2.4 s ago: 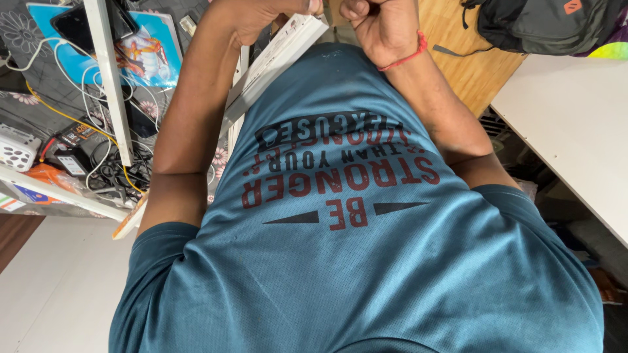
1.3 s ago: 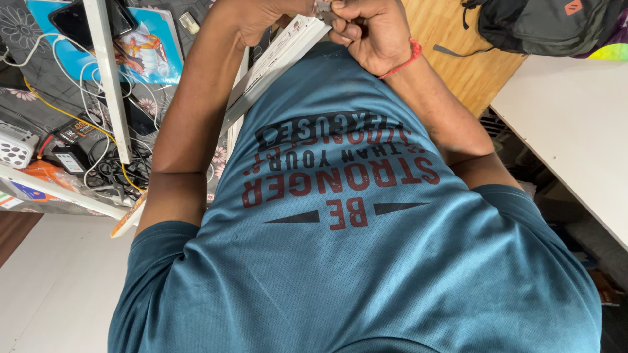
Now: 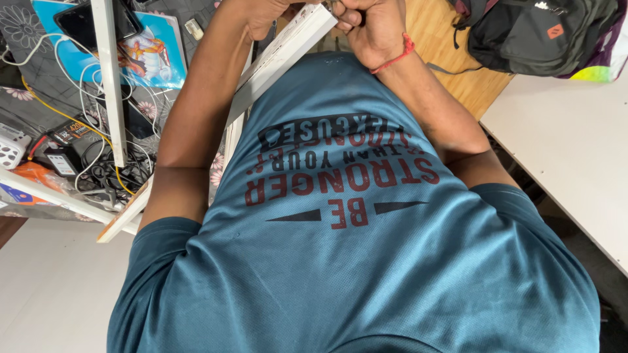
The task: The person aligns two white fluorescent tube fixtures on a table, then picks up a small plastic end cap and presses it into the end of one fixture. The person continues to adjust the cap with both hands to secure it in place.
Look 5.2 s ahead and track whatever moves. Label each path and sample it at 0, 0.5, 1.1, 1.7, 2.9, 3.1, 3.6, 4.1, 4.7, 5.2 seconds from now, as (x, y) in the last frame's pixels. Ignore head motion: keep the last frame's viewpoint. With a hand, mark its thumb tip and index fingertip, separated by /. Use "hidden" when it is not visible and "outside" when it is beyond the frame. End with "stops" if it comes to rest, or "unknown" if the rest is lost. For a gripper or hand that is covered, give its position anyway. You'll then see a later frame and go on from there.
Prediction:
long white tube fixture with a rust-stained end: (238, 102) (240, 103) (240, 103) (239, 106) (250, 93) (251, 96) (250, 99) (251, 103) stops
small flat grey end cap: (332, 5) outside outside outside outside outside outside outside outside (345, 0)
left hand: (317, 8)/(319, 8) outside outside (330, 2)/outside outside outside outside outside outside (339, 2)/outside
right hand: outside/(347, 3) outside outside outside outside outside outside outside outside outside

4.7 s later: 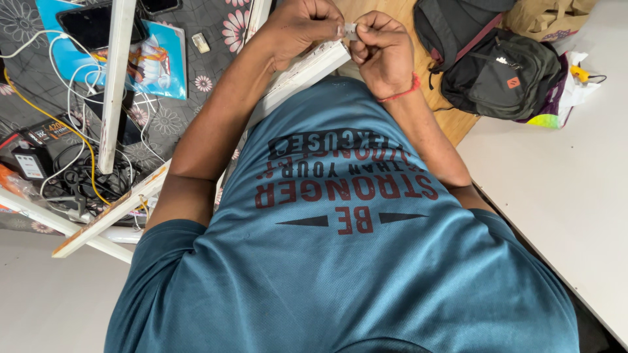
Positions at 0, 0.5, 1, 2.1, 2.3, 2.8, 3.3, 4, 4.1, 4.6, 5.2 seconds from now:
long white tube fixture with a rust-stained end: (254, 116) (254, 119) (254, 119) (259, 111) (256, 113) (257, 112) (255, 113) (260, 112) (259, 115) (261, 111) (264, 106)
small flat grey end cap: (349, 30) (349, 35) (348, 31) hidden hidden (342, 38) (341, 36) (342, 40) (342, 41) (343, 44) (359, 16)
left hand: (342, 30)/(342, 31) (343, 35)/(342, 34) (341, 40)/(342, 32) (338, 40)/(335, 38) (337, 42)/(334, 40) (337, 40)/(334, 38) (336, 43)/(336, 37) (342, 53)/(338, 47) (339, 50)/(337, 44) (341, 51)/(340, 42) (343, 52)/(339, 44)
right hand: (362, 26)/(359, 27) (362, 30)/(359, 32) (362, 29)/(359, 30) outside/(414, 9) (366, 33)/(367, 37) (354, 35)/(352, 40) (356, 37)/(351, 38) (388, 5)/(386, 20) (378, 24)/(375, 30) (358, 43)/(356, 43) (371, 18)/(366, 19)

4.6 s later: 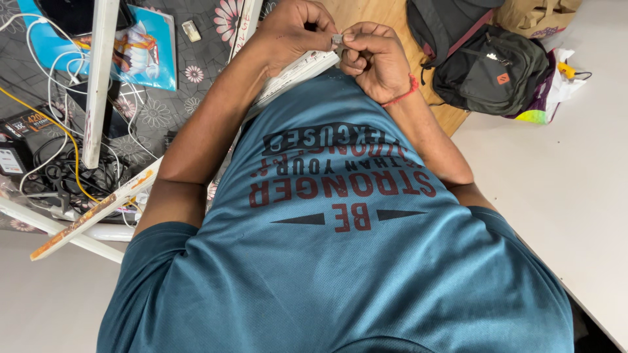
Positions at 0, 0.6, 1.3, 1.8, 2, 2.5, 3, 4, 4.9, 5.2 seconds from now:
long white tube fixture with a rust-stained end: (253, 108) (256, 103) (258, 101) (258, 100) (259, 98) (260, 98) stops
small flat grey end cap: (337, 39) (353, 11) (340, 36) (341, 37) (342, 34) (342, 32) (343, 29) (339, 40) (343, 36) (344, 34)
right hand: (352, 39)/(349, 39) (365, 14)/(360, 14) (355, 35)/(351, 34) (359, 36)/(357, 34) (357, 33)/(355, 31) (356, 30)/(354, 30) (357, 29)/(352, 30) (353, 38)/(350, 39) (374, 11)/(376, 17) (356, 33)/(352, 36)

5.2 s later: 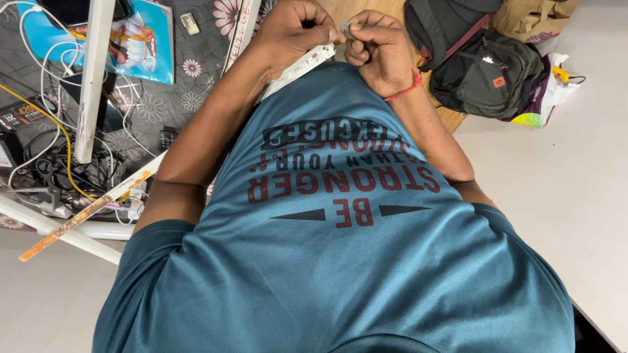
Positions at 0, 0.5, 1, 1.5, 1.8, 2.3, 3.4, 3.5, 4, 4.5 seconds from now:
long white tube fixture with a rust-stained end: (264, 94) (261, 96) (262, 97) (263, 97) (264, 96) (266, 94) (258, 97) (258, 95) (183, 139) (180, 139)
small flat grey end cap: (345, 28) (335, 35) (341, 31) (339, 35) (338, 35) (340, 33) (335, 12) (336, 13) hidden hidden
right hand: (357, 28)/(354, 30) (348, 31)/(346, 34) (354, 29)/(352, 30) (351, 32)/(348, 33) (350, 31)/(347, 35) (353, 29)/(350, 32) (351, 22)/(349, 14) (349, 23)/(347, 13) (347, 24)/(355, 6) (349, 17)/(355, 6)

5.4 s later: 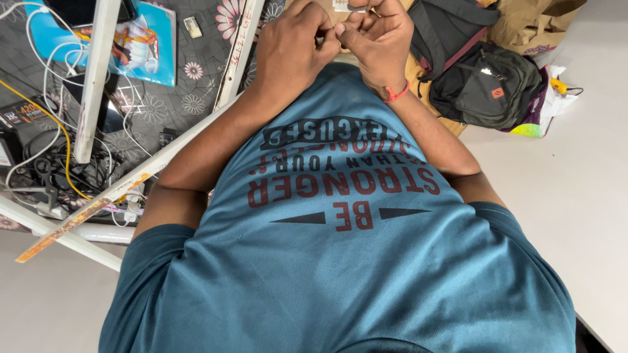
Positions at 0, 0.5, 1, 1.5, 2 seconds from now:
long white tube fixture with a rust-stained end: (182, 140) (177, 147) (182, 144) (179, 147) (144, 109)
small flat grey end cap: (341, 5) hidden hidden hidden outside
left hand: (336, 30)/(319, 34) (320, 24)/(314, 28) (336, 40)/(326, 39) (338, 40)/(327, 39) outside
right hand: (340, 26)/(354, 6) (337, 30)/(353, 15) (355, 16)/(368, 11) unknown

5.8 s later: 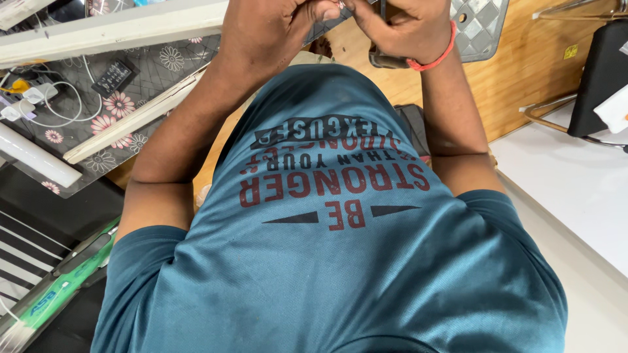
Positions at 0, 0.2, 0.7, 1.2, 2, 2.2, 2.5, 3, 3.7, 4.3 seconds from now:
long white tube fixture with a rust-stained end: (147, 26) (146, 30) (138, 34) (129, 37) (137, 36) stops
left hand: (335, 13)/(325, 6) (337, 19)/(332, 5) (336, 17)/(332, 8) (341, 16)/(326, 12) outside/(314, 3) outside/(306, 5) outside (333, 0)/(313, 4) (335, 11)/(320, 7) (329, 12)/(326, 5)

